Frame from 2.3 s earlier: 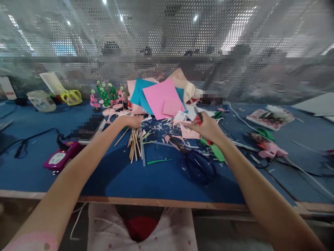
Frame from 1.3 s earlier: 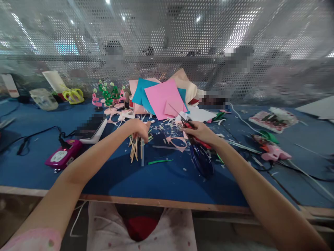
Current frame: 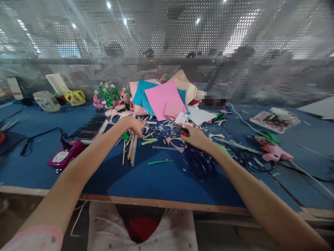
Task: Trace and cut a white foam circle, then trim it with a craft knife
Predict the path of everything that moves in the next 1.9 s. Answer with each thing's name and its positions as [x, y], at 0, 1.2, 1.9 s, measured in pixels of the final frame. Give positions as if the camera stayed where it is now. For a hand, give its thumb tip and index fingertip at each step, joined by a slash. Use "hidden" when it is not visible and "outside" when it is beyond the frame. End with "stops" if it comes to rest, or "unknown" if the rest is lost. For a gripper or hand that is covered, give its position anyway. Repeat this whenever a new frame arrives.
blue-handled scissors: [196, 158] [196, 157] [200, 151]
pale pink foam scraps: [176, 143] [176, 143] [185, 134]
left hand: [141, 140]/[148, 123] [165, 125]/[165, 120] [168, 134]/[174, 127]
right hand: [181, 135]/[180, 131] [182, 133]/[189, 136] [190, 128]/[190, 130]

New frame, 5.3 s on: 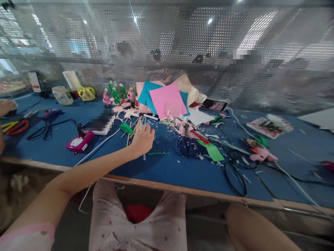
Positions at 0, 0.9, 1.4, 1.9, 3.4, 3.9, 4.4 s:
blue-handled scissors: [188, 144] [188, 144] [188, 144] [209, 146] [237, 138] [238, 141] [227, 142]
red craft knife: [200, 137] [200, 137] [198, 135] [196, 134] [226, 115] [229, 116] [216, 121]
light green foam pieces: [212, 151] [212, 151] [212, 151] [212, 151] [212, 151] [213, 153] [170, 117]
pale pink foam scraps: [182, 128] [182, 128] [182, 128] [183, 125] [179, 118] [173, 114] [173, 114]
thin green strip: [157, 153] [157, 153] [159, 142] hidden [160, 138] stops
left hand: [152, 137]/[152, 131] [159, 157]/[159, 142] [168, 132]/[167, 120] [187, 133]/[187, 127] [186, 120]/[180, 118] [201, 146]/[211, 151] [169, 120]/[171, 119]

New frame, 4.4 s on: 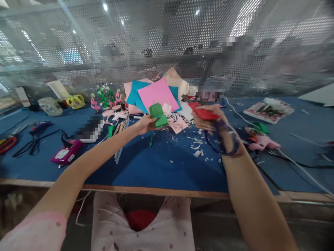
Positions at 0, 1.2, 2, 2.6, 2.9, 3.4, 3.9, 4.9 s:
blue-handled scissors: [220, 135] [191, 138] stops
red craft knife: [205, 113] [177, 128] stops
light green foam pieces: [158, 115] [149, 122] [158, 123] [158, 124] [158, 124] [155, 127] [154, 130] [154, 130]
left hand: [158, 119]/[161, 117] [151, 134]/[153, 118] [126, 125]/[122, 121] [120, 124]/[117, 119] [126, 127]/[125, 121] [136, 124]/[140, 120] [146, 129]/[150, 127] [147, 130]/[149, 128]
right hand: [189, 114]/[196, 122] [144, 130]/[142, 125] [150, 126]/[158, 117] [150, 127]/[158, 117] [150, 127]/[158, 118] [151, 129]/[158, 120] [109, 139]/[100, 121] [106, 133]/[91, 117]

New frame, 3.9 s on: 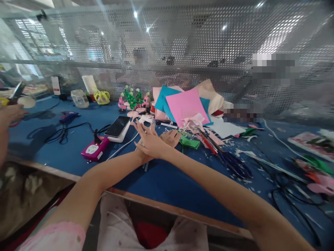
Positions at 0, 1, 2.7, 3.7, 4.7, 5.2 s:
light green foam pieces: [189, 142] [189, 142] [189, 142] [183, 139] [186, 135] [182, 136]
dark green foam strips: hidden hidden hidden [184, 137] [184, 133] [179, 133]
left hand: [176, 139]/[180, 137] [177, 140]/[178, 138] [179, 126]/[177, 123] [183, 132]/[185, 126] [179, 135]/[181, 125] [177, 131]/[175, 126]
right hand: [140, 143]/[134, 123] [133, 135]/[122, 116] [166, 124]/[161, 116] [186, 140]/[187, 143] [185, 142]/[182, 139] [185, 143]/[184, 144]

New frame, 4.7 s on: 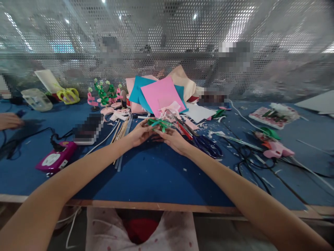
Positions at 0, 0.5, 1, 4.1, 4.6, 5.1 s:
dark green foam strips: [155, 123] [152, 124] [154, 123] [149, 118] [157, 128] [147, 121]
left hand: [153, 126]/[155, 116] [151, 122]/[150, 118] [156, 129]/[151, 122] [149, 118]/[149, 117] [159, 130]/[164, 122] [152, 119]/[159, 117]
right hand: [158, 133]/[156, 130] [158, 134]/[159, 134] [167, 126]/[168, 127] [162, 123]/[162, 124] [165, 138]/[158, 131] [165, 132]/[165, 129]

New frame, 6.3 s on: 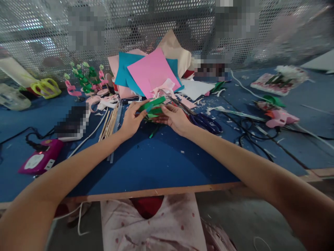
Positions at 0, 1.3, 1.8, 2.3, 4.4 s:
dark green foam strips: [147, 106] [150, 109] [151, 111] [147, 108] [152, 114]
left hand: [148, 109]/[150, 101] [147, 110]/[149, 106] [150, 113]/[153, 108] [145, 108]/[148, 104] [150, 117]/[151, 110]
right hand: [160, 105]/[158, 109] [155, 115]/[156, 111] stops

